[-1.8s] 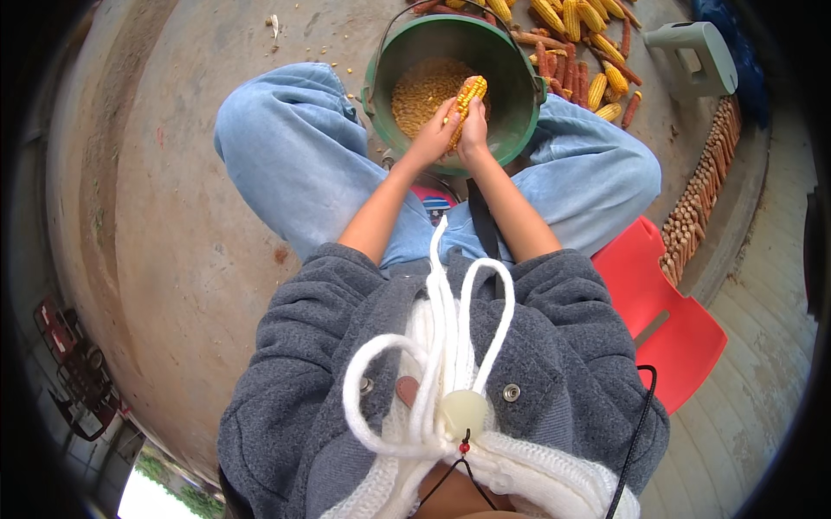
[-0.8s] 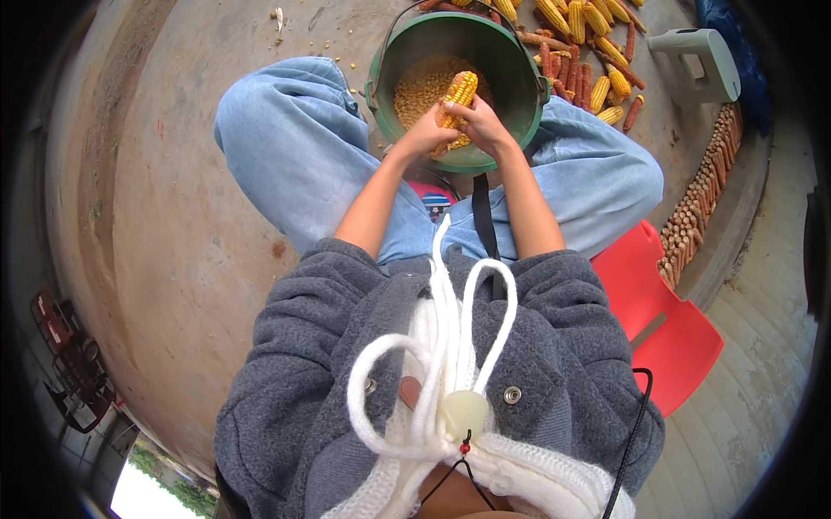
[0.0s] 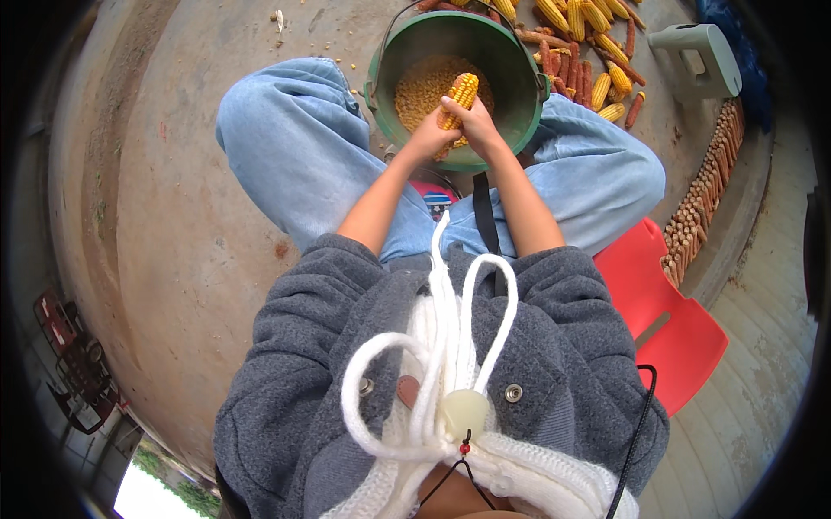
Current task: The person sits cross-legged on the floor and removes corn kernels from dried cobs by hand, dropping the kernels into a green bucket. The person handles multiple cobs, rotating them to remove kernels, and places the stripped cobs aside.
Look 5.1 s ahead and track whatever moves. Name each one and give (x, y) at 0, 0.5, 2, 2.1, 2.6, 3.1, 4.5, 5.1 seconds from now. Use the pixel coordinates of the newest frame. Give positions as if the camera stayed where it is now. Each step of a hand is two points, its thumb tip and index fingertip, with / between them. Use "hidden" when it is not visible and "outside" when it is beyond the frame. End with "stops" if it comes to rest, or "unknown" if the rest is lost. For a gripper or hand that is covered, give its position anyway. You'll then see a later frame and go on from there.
left hand: (463, 133)/(461, 113) (462, 130)/(457, 109) (456, 118)/(456, 114) (454, 116)/(453, 110) (457, 129)/(458, 106) (465, 132)/(459, 108) (461, 138)/(465, 115) (467, 142)/(468, 116)
right hand: (445, 101)/(450, 92) (442, 104)/(447, 93) (444, 101)/(451, 79) (442, 104)/(455, 77) (448, 99)/(448, 88) (444, 97)/(464, 90) (464, 86)/(465, 79) (469, 84)/(473, 81)

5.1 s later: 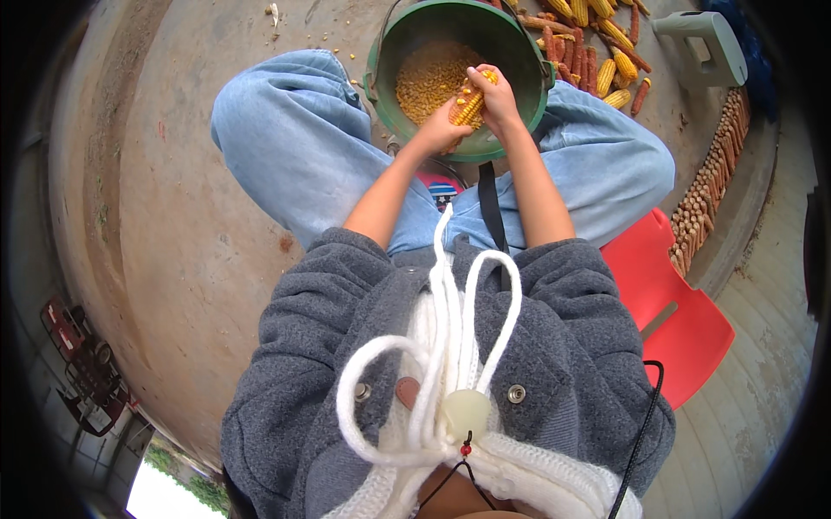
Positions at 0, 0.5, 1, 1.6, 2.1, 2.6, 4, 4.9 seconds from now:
left hand: (470, 130)/(471, 104) (468, 130)/(470, 105) (470, 131)/(470, 107) (468, 127)/(467, 109) (472, 108)/(468, 98) (433, 85)/(452, 91) (476, 120)/(469, 95) (472, 115)/(465, 97)
right hand: (471, 71)/(475, 68) (478, 64)/(474, 70) (478, 69)/(468, 63) (467, 74)/(469, 63) (473, 62)/(472, 67) (451, 74)/(459, 68) (468, 69)/(464, 64) (470, 68)/(456, 68)

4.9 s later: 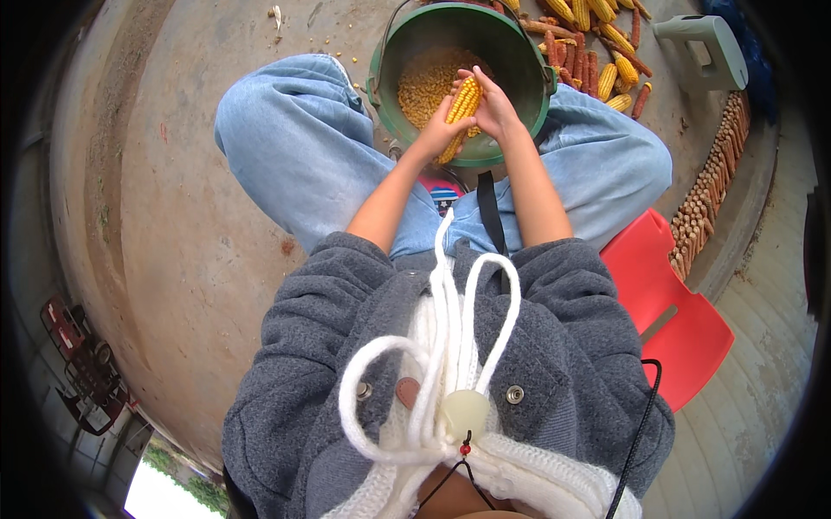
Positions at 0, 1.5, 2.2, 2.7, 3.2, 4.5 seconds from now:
right hand: (474, 73)/(460, 73) (463, 80)/(459, 75) (464, 81)/(468, 70) (459, 82)/(462, 72) (471, 76)/(462, 73) (476, 73)/(459, 73)

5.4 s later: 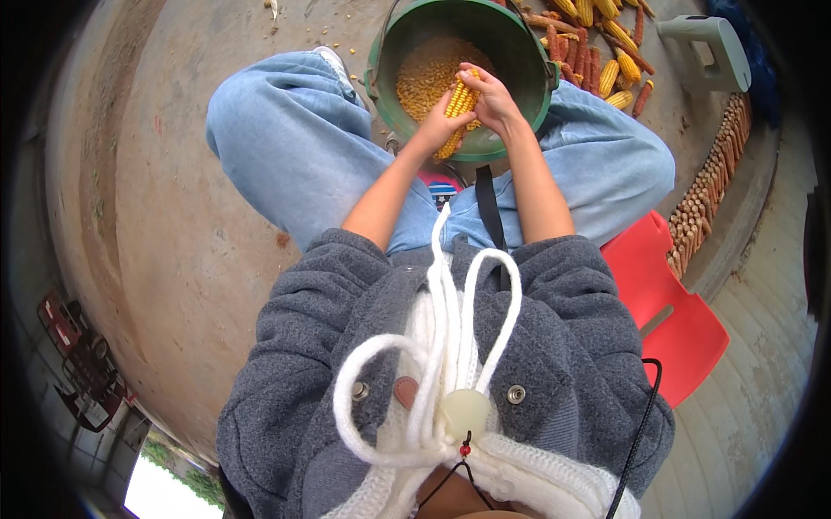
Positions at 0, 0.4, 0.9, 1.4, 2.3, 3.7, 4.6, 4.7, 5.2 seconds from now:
yellow dried corn cob: (458, 109) (454, 109) (459, 109) (460, 115) (456, 117) (449, 126) (472, 108) (468, 108) (474, 104)
left hand: (475, 113)/(470, 96) (470, 107)/(467, 94) (474, 107)/(468, 92) (464, 95)/(470, 93) (453, 91)/(462, 102) (447, 89)/(454, 95) (469, 101)/(474, 115) (462, 98)/(473, 117) (462, 96)/(475, 116)
right hand: (465, 73)/(460, 66) (464, 73)/(459, 61) (458, 75)/(459, 69) (475, 64)/(463, 70) (471, 68)/(457, 75) (463, 76)/(452, 81) (504, 68)/(488, 70) (501, 68)/(482, 71) (513, 65)/(493, 68)

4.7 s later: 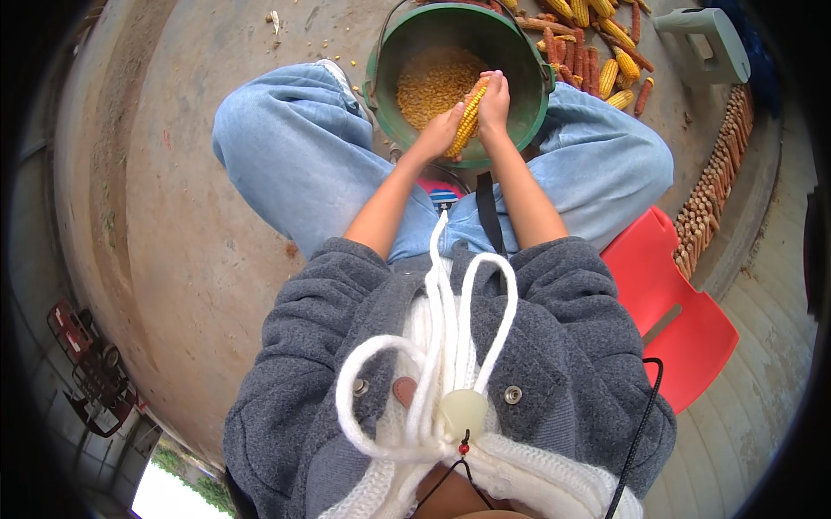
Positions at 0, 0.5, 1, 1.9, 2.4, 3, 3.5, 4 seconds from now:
yellow dried corn cob: (467, 115) (473, 111) (473, 112) (485, 107) stops
left hand: (460, 105)/(473, 124) (460, 104)/(474, 123) (457, 105)/(472, 126) (461, 104)/(478, 117) (474, 115)/(480, 119) (464, 111)/(476, 114) (465, 107)/(481, 107) (463, 104)/(475, 106)
right hand: (498, 73)/(480, 78) (509, 70)/(490, 74) (510, 73)/(492, 77) (530, 71)/(510, 69) (536, 74)/(515, 71) stops

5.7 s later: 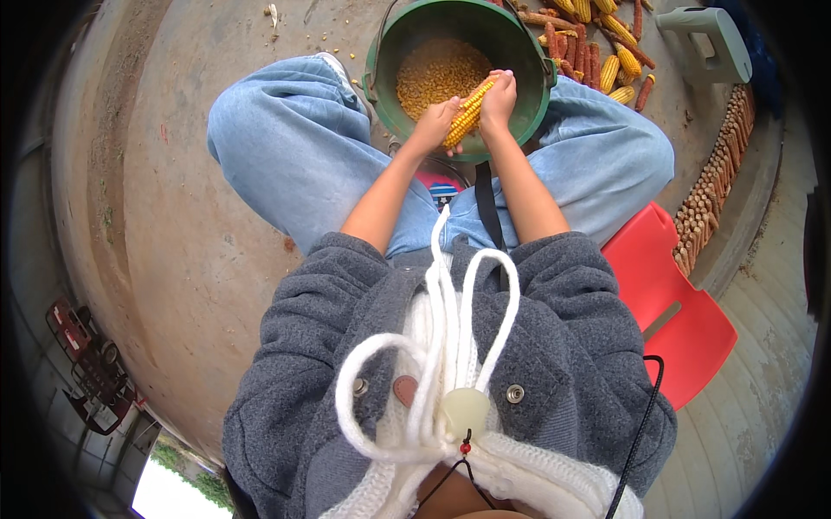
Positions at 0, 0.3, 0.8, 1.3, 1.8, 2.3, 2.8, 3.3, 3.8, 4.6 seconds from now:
yellow dried corn cob: (469, 110) (466, 109) (461, 114) (455, 113) (431, 84) (435, 84) (433, 89) (434, 89) (429, 100) (423, 98)
left hand: (460, 102)/(473, 110) (467, 101)/(472, 105) (459, 96)/(472, 108) (454, 87)/(464, 92) (413, 64)/(434, 72) (408, 64)/(431, 72) (412, 66)/(435, 69) (396, 56)/(425, 60) (392, 70)/(418, 73) (385, 73)/(412, 68)
right hand: (508, 73)/(491, 76) (499, 73)/(481, 76) (493, 70)/(476, 77) (484, 68)/(463, 68) (424, 117)/(441, 84) (425, 123)/(444, 89) (428, 126)/(439, 94) (444, 124)/(451, 94) (442, 133)/(447, 106) (440, 130)/(446, 110)

